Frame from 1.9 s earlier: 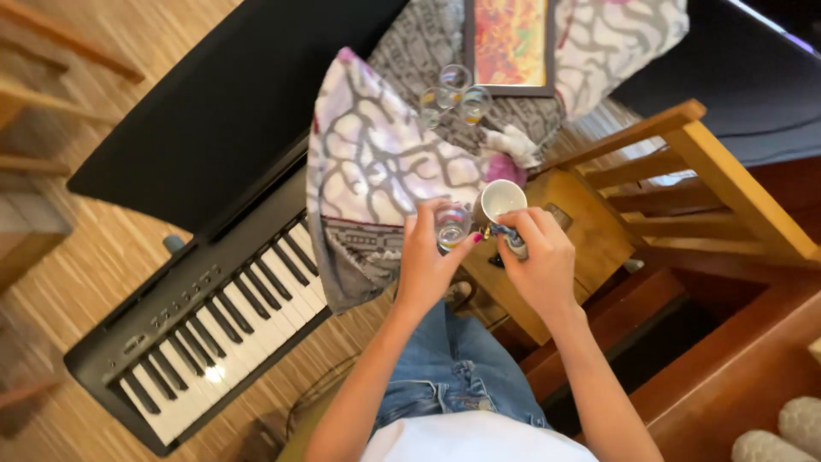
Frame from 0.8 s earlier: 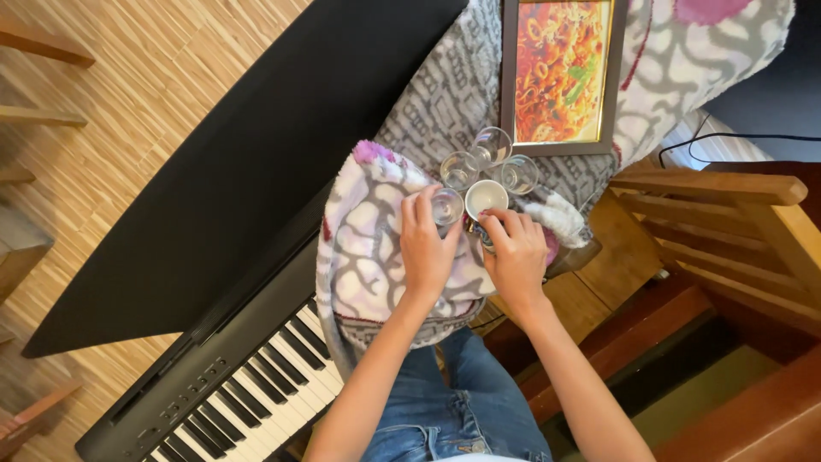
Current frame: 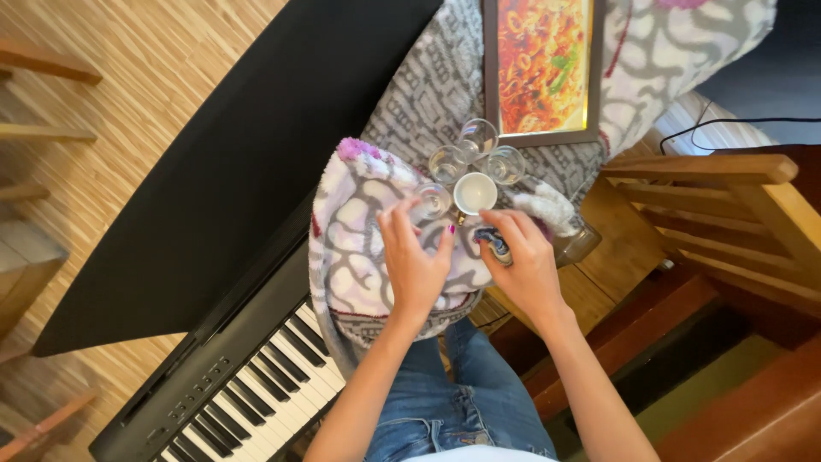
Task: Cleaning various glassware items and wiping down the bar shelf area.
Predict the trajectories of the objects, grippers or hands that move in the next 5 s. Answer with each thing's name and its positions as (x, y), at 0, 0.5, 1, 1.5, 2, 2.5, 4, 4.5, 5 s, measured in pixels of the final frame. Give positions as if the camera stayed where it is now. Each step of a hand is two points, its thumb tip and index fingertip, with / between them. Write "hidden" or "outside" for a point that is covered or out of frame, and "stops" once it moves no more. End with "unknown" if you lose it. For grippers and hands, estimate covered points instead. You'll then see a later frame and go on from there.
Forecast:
blue and white cleaning cloth: (494, 244) (607, 324) outside outside outside outside outside (622, 360) (528, 210)
round patterned white cup: hidden hidden hidden outside outside outside (789, 442) (558, 275) (449, 177)
white cup with crisscross stripes: hidden hidden hidden outside outside outside outside (611, 289) (513, 159)
left hand: (448, 230)/(416, 198) (564, 296)/(568, 283) outside outside outside outside outside (564, 318)/(572, 309) (458, 210)/(457, 200)
right hand: (483, 243)/(484, 215) (593, 315)/(604, 291) outside outside outside outside outside (605, 338)/(618, 323) (508, 200)/(508, 181)

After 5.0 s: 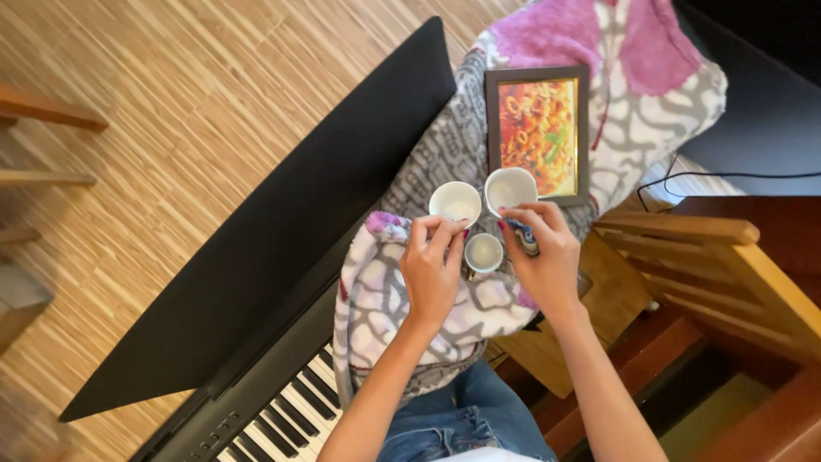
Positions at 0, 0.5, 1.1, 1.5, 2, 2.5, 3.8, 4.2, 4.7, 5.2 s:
blue and white cleaning cloth: (523, 236) (496, 197) (493, 195) (474, 191) (466, 207) (479, 214) outside outside outside outside
round patterned white cup: (455, 205) (433, 189) (432, 189) (428, 191) (430, 194) (439, 187) (483, 281) stops
white cup with crisscross stripes: (511, 193) (488, 166) (482, 169) (469, 167) (466, 163) (459, 175) stops
left hand: (462, 234)/(462, 225) (438, 213)/(438, 203) (433, 211)/(436, 201) (437, 216)/(437, 196) (446, 216)/(435, 193) (459, 216)/(453, 200) outside outside outside outside
right hand: (506, 227)/(507, 211) (483, 191)/(482, 175) (479, 193)/(477, 179) (466, 192)/(464, 178) (459, 210)/(453, 169) (471, 211)/(466, 185) outside outside outside outside

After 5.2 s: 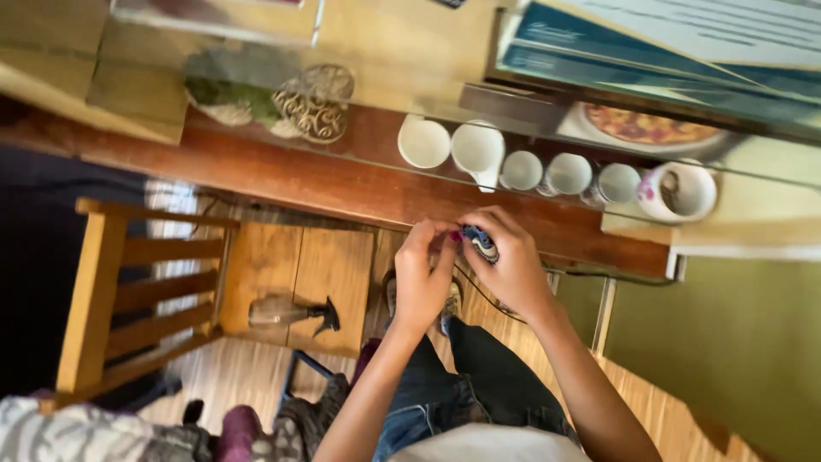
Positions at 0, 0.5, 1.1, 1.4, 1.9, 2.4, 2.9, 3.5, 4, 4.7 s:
blue and white cleaning cloth: (481, 243) (458, 215) (481, 199) (477, 208) (436, 239) (372, 269) (319, 289) (260, 347) (212, 435) outside
white gold-rimmed mug with swept handle: (423, 141) (423, 141) (436, 172) (422, 184) (379, 218) (331, 243) (292, 266) (243, 327) (222, 413) outside
white gold-rimmed mug with swept handle: (478, 150) (478, 150) (495, 173) (485, 179) (443, 198) (388, 213) (340, 225) (284, 273) (237, 350) (199, 446)
left hand: (450, 237)/(453, 227) (436, 212)/(436, 175) (447, 194)/(447, 179) (434, 206)/(434, 192) (387, 247)/(383, 237) (326, 285)/(321, 278) (277, 316)/(270, 315) (217, 392)/(208, 392) outside outside
right hand: (467, 242)/(463, 221) (450, 220)/(449, 177) (475, 196)/(476, 179) (470, 204)/(473, 195) (425, 235)/(424, 223) (363, 267)/(354, 255) (311, 289)/(300, 279) (254, 348)/(239, 344) (205, 441)/(188, 440) outside

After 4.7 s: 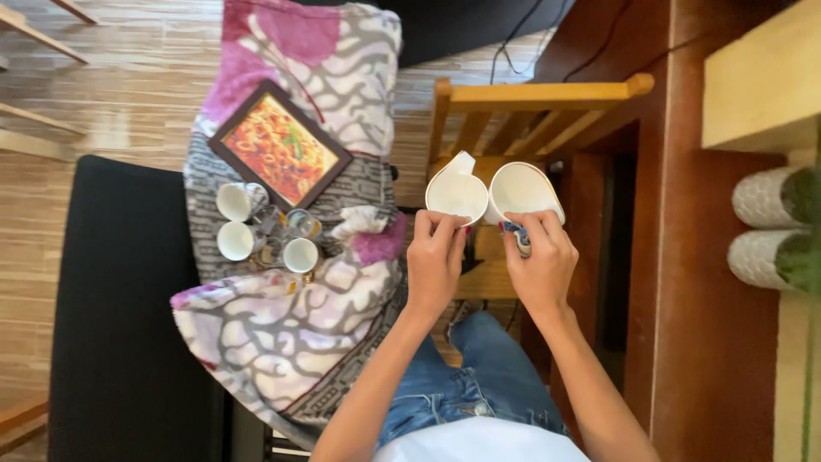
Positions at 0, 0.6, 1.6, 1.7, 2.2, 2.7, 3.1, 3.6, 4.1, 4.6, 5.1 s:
blue and white cleaning cloth: (517, 237) (448, 144) (355, 13) (346, 7) outside outside outside outside outside outside outside
white gold-rimmed mug with swept handle: (457, 195) (392, 105) outside outside outside outside outside outside outside outside outside
white gold-rimmed mug with swept handle: (523, 195) (451, 105) outside outside outside outside outside outside outside outside outside
left hand: (461, 231)/(464, 221) (398, 139)/(399, 128) outside outside outside outside outside outside outside outside outside
right hand: (508, 230)/(509, 218) (440, 142)/(438, 124) (352, 20)/outside (343, 15)/outside (326, 8)/outside (323, 5)/outside (327, 4)/outside (331, 7)/outside (328, 4)/outside (332, 3)/outside outside

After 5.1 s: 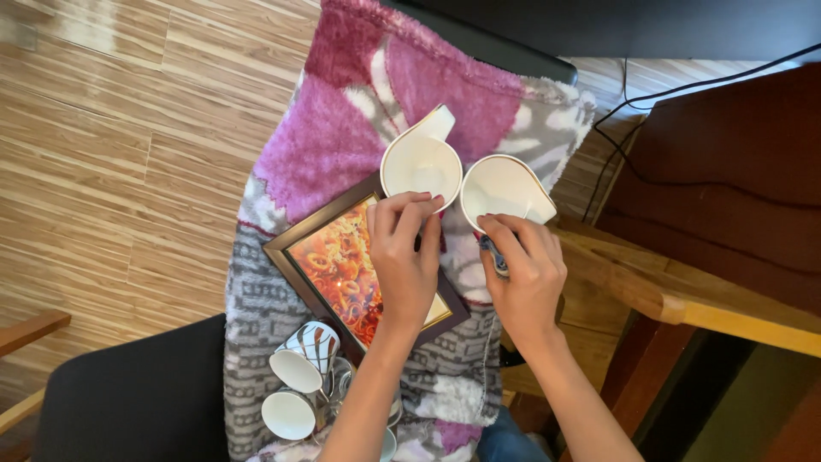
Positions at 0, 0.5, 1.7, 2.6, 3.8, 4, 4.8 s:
blue and white cleaning cloth: (495, 255) (493, 246) (473, 283) (474, 273) outside outside outside
white gold-rimmed mug with swept handle: (422, 168) (419, 157) (419, 153) (409, 143) (642, 414) (662, 441) (537, 405)
white gold-rimmed mug with swept handle: (504, 194) (502, 179) (456, 234) (462, 216) outside outside (597, 455)
left hand: (435, 213)/(438, 202) (438, 212)/(437, 183) (417, 206)/(432, 187) (435, 194)/(433, 175) outside/(669, 452) outside (563, 456)/(569, 440)
right hand: (485, 247)/(483, 220) (471, 233)/(479, 196) (465, 278)/(452, 255) (461, 271)/(452, 243) outside outside outside

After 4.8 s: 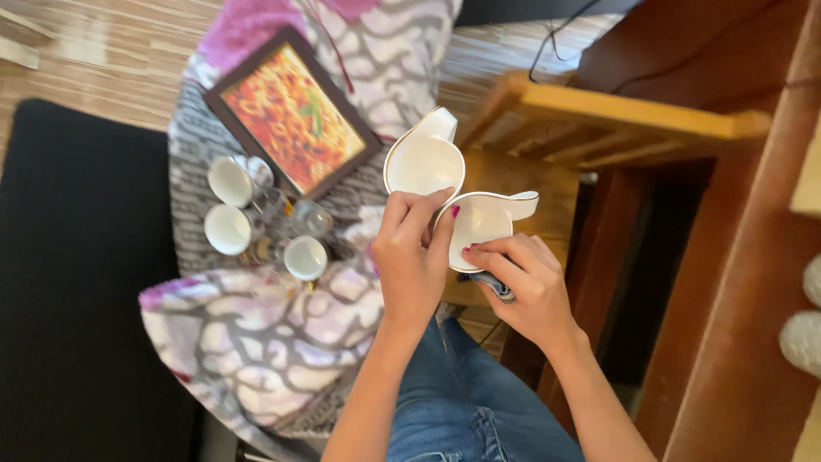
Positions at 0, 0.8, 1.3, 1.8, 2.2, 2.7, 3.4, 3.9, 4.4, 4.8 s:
blue and white cleaning cloth: (494, 285) (406, 214) (437, 199) (515, 254) (574, 299) (576, 295) (426, 247) (359, 187) (351, 179) (336, 158)
white gold-rimmed mug with swept handle: (425, 164) (323, 122) (352, 128) (438, 149) (507, 190) (515, 186) (333, 170) (277, 128) (276, 108) (251, 98)
white gold-rimmed mug with swept handle: (481, 228) (385, 169) (429, 148) (507, 196) (570, 235) (576, 233) (412, 193) (350, 137) (348, 130) (331, 114)
left hand: (449, 214)/(449, 189) (353, 153)/(342, 144) (376, 164)/(368, 153) (460, 187)/(456, 177) (527, 234)/(523, 224) (535, 229)/(531, 219) (361, 207)/(353, 196) (303, 162)/(296, 152) (300, 148)/(291, 129) (286, 144)/(260, 96)
right hand: (480, 281)/(471, 256) (396, 212)/(380, 189) (429, 198)/(416, 170) (502, 249)/(494, 220) (560, 289)/(557, 262) (563, 285)/(561, 259) (417, 245)/(402, 221) (352, 187)/(340, 162) (346, 181)/(331, 146) (327, 157)/(320, 124)

